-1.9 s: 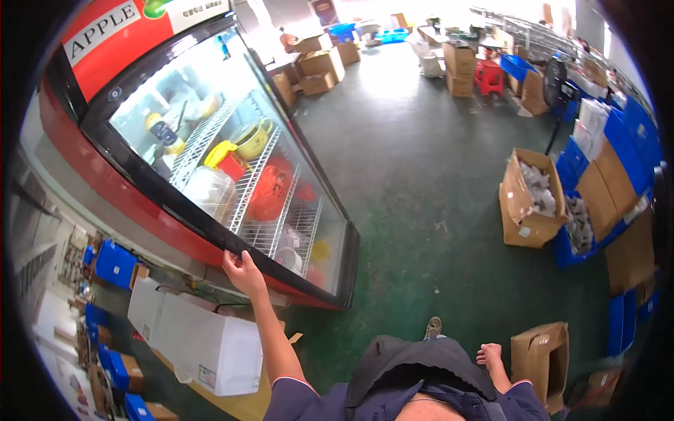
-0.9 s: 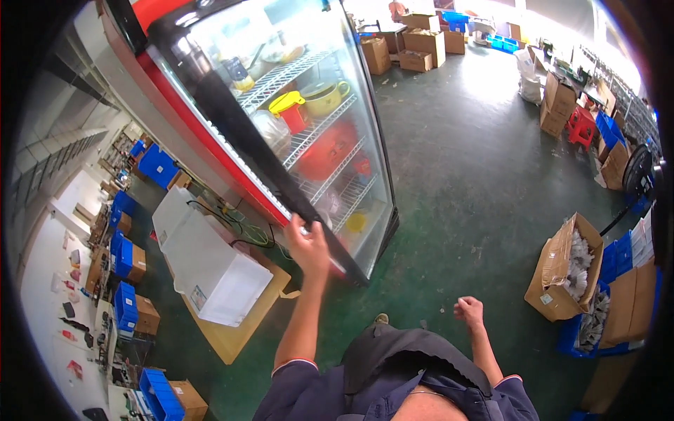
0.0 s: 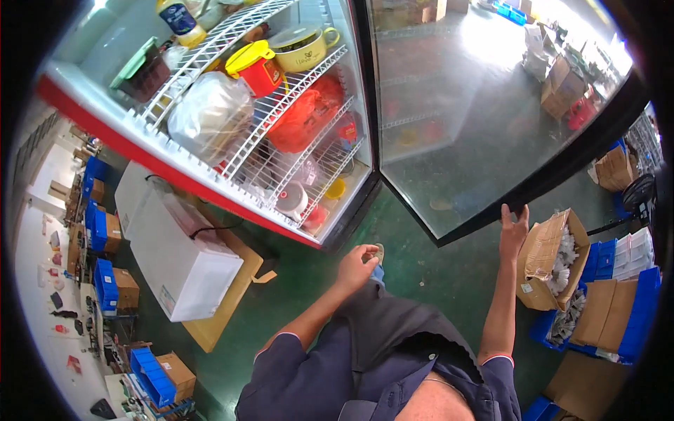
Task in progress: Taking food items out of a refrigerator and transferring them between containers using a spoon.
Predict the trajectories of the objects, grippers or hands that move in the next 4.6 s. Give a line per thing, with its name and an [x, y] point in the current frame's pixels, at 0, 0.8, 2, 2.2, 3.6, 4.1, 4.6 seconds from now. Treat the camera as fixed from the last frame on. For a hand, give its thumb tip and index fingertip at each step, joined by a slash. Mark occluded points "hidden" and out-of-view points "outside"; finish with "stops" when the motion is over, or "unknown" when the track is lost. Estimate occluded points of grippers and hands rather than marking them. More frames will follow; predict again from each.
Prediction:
glass refrigerator door: [474, 111] [473, 73] [472, 59] [472, 46] stops
clear lid with yellow rim: [295, 37] [295, 37] [311, 22] [391, 91] [364, 90] [348, 78] [345, 85]
left hand: [377, 260]/[375, 249] [323, 73]/[321, 65] [307, 52]/[310, 42] [368, 119]/[374, 108] [302, 85]/[295, 76] [290, 79]/[277, 69] [282, 76]/[263, 70]
right hand: [504, 207]/[519, 203] [491, 215]/[496, 220] [457, 217]/[456, 217] [451, 171]/[451, 165] [356, 53]/[355, 47] [331, 40]/[336, 48] [323, 51]/[328, 62]

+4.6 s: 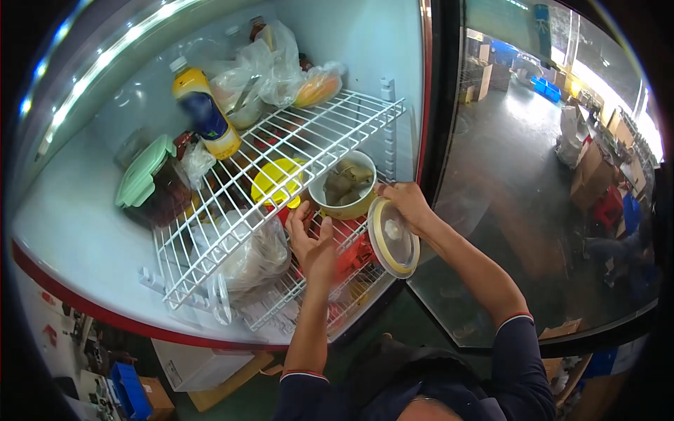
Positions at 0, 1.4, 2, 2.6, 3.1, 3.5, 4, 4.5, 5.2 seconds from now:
large yellow mug: [343, 185] [427, 274] [454, 296] [464, 304] [455, 306] [448, 305] [451, 298] [457, 289] [457, 284]
clear lid with yellow rim: [394, 237] [464, 337] [476, 352] [478, 355] [475, 354] [469, 353] stops
bunch of leaf-wrapped rice dumplings: [345, 181] [432, 265] [456, 284] [466, 293] [460, 296] [451, 300] [465, 293] [360, 182] [364, 173]
left hand: [326, 219]/[305, 203] [421, 282]/[429, 249] [440, 291]/[452, 268] [456, 298]/[463, 274] [447, 297]/[456, 273] [437, 299]/[446, 283] [450, 288]/[457, 261] [358, 170]/[349, 155] [359, 159]/[346, 147]
right hand: [378, 188]/[380, 200] [455, 285]/[460, 302] [472, 304]/[474, 320] [481, 309]/[481, 324] [476, 308]/[477, 322] [469, 308]/[471, 322] [471, 303]/[474, 319] stops

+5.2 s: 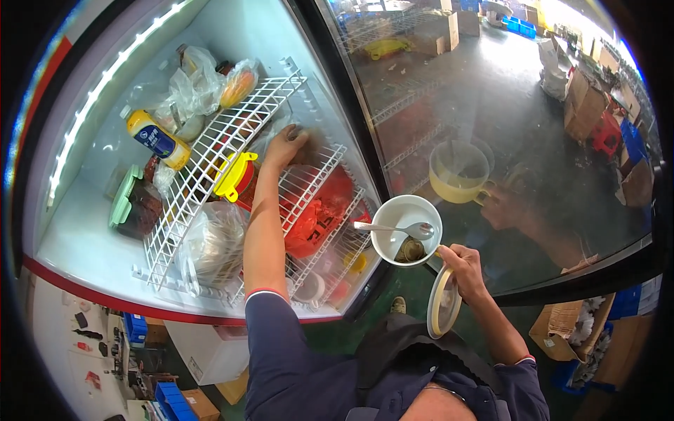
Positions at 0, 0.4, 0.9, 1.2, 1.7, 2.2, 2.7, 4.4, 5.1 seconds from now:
large yellow mug: [406, 230] [412, 224] [412, 235] [414, 234] [414, 229] [417, 225] [419, 253] outside [209, 390]
clear lid with yellow rim: [444, 300] [443, 297] [442, 304] [444, 301] [444, 302] [444, 301] [452, 312] [274, 409] [242, 391]
metal spoon: [398, 228] [398, 228] [398, 228] [398, 228] [398, 228] [398, 228] [409, 251] outside outside
single leaf-wrapped rice dumpling: [410, 249] [410, 249] [414, 250] [411, 233] [317, 138] [328, 142] stops
left hand: [305, 134]/[295, 126] [363, 189]/[365, 178] [416, 259]/[422, 242] [410, 233]/[414, 221] [323, 144]/[319, 131] [372, 193]/[367, 184] [384, 266]/[380, 262] outside outside
right hand: [443, 249]/[452, 267] [441, 244]/[448, 263] [440, 252]/[449, 270] [442, 250]/[453, 268] [444, 248]/[451, 266] [448, 249]/[457, 268] [447, 265]/[455, 279] [242, 403]/[254, 403] [225, 382]/[228, 380]

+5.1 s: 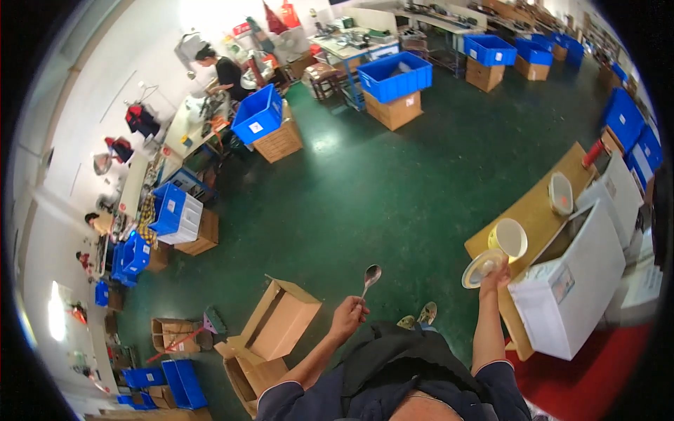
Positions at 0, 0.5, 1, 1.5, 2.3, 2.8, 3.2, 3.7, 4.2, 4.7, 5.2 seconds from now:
large yellow mug: [508, 240] [524, 235] [519, 232] stops
clear lid with yellow rim: [482, 269] [497, 259] [470, 287] [496, 296] [587, 294] stops
metal spoon: [368, 285] [393, 259] [385, 225] [421, 226] [454, 256] [483, 362] outside outside outside outside outside
steel pot with handle: hidden hidden hidden hidden hidden hidden hidden hidden [506, 415] [511, 417] outside
left hand: [361, 304]/[363, 302] [383, 276]/[387, 275] [376, 240]/[380, 240] [407, 243]/[411, 244] [437, 266]/[440, 267] [468, 357]/[468, 360] outside outside [513, 408]/[508, 408] [522, 406]/[520, 405] [524, 420]/[526, 419]
right hand: [504, 258]/[500, 256] [519, 253]/[514, 252] [492, 269]/[482, 268] [531, 288]/[526, 293] [580, 317]/[580, 317] [481, 363]/[478, 355] outside outside outside outside outside

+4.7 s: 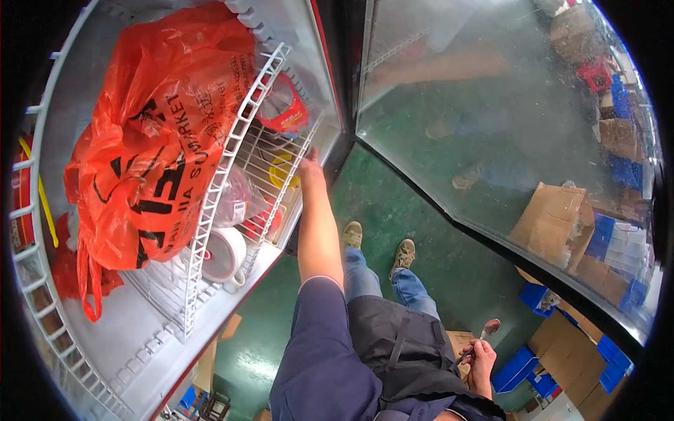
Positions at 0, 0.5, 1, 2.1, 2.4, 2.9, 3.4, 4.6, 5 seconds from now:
glass refrigerator door: [500, 126] [500, 126] [500, 126] [528, 81] [524, 107] [392, 22] [253, 26] hidden hidden
metal spoon: [480, 340] [479, 335] [487, 331] [586, 257] [522, 327] [383, 402] [238, 375] [215, 409] [186, 403]
steel pot with handle: [321, 142] [319, 139] [325, 147] [314, 349] [319, 373] [318, 397] [308, 398] outside outside
round steel pot lid: hidden hidden [324, 142] [312, 347] [316, 371] [316, 396] [306, 396] outside [162, 420]
left hand: [294, 146]/[298, 146] [301, 140]/[298, 138] [329, 143]/[323, 141] [316, 348]/[317, 351] [315, 374]/[320, 376] [325, 398]/[325, 399] [313, 398]/[313, 402] outside outside
right hand: [478, 342]/[472, 343] [476, 338]/[469, 340] [485, 334]/[478, 336] [598, 253]/[587, 243] [546, 313]/[540, 308] [382, 400]/[371, 400] [229, 374]/[225, 367] [220, 414]/[223, 412] [190, 408]/[194, 407]

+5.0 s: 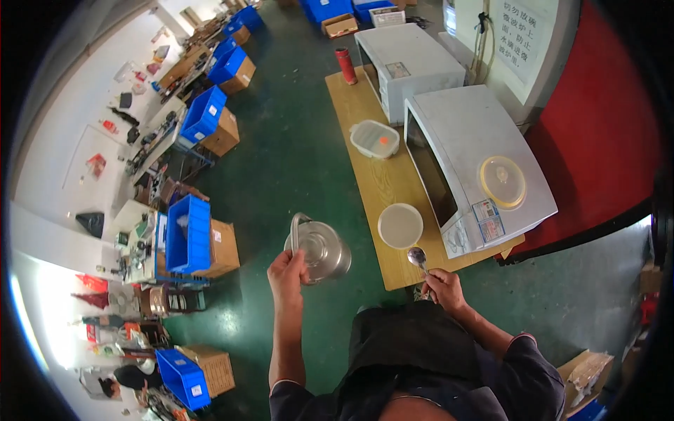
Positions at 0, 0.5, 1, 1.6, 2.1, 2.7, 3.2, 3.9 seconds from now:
metal spoon: [423, 268] [418, 283] [419, 271] [398, 207] [397, 205] [378, 202] [381, 202] [372, 208]
steel pot with handle: [320, 252] [352, 176] [383, 176] [390, 176] [391, 176] [383, 185] [386, 187] [389, 177]
round steel pot lid: [316, 248] [349, 170] [380, 164] [383, 161] [383, 161] [383, 173] [383, 172] [380, 135]
left hand: [301, 251]/[303, 259] [347, 163]/[343, 172] [380, 154]/[375, 164] [378, 149]/[378, 154] [369, 152]/[374, 140] [371, 179]/[396, 181] [372, 176]/[394, 176] [385, 124]/[401, 137]
right hand: [429, 276]/[423, 281] [416, 292]/[413, 290] [412, 278]/[411, 275] [387, 212]/[387, 212] [384, 204]/[381, 210] [364, 186]/[369, 195] [362, 181]/[365, 190] [359, 188]/[355, 194]

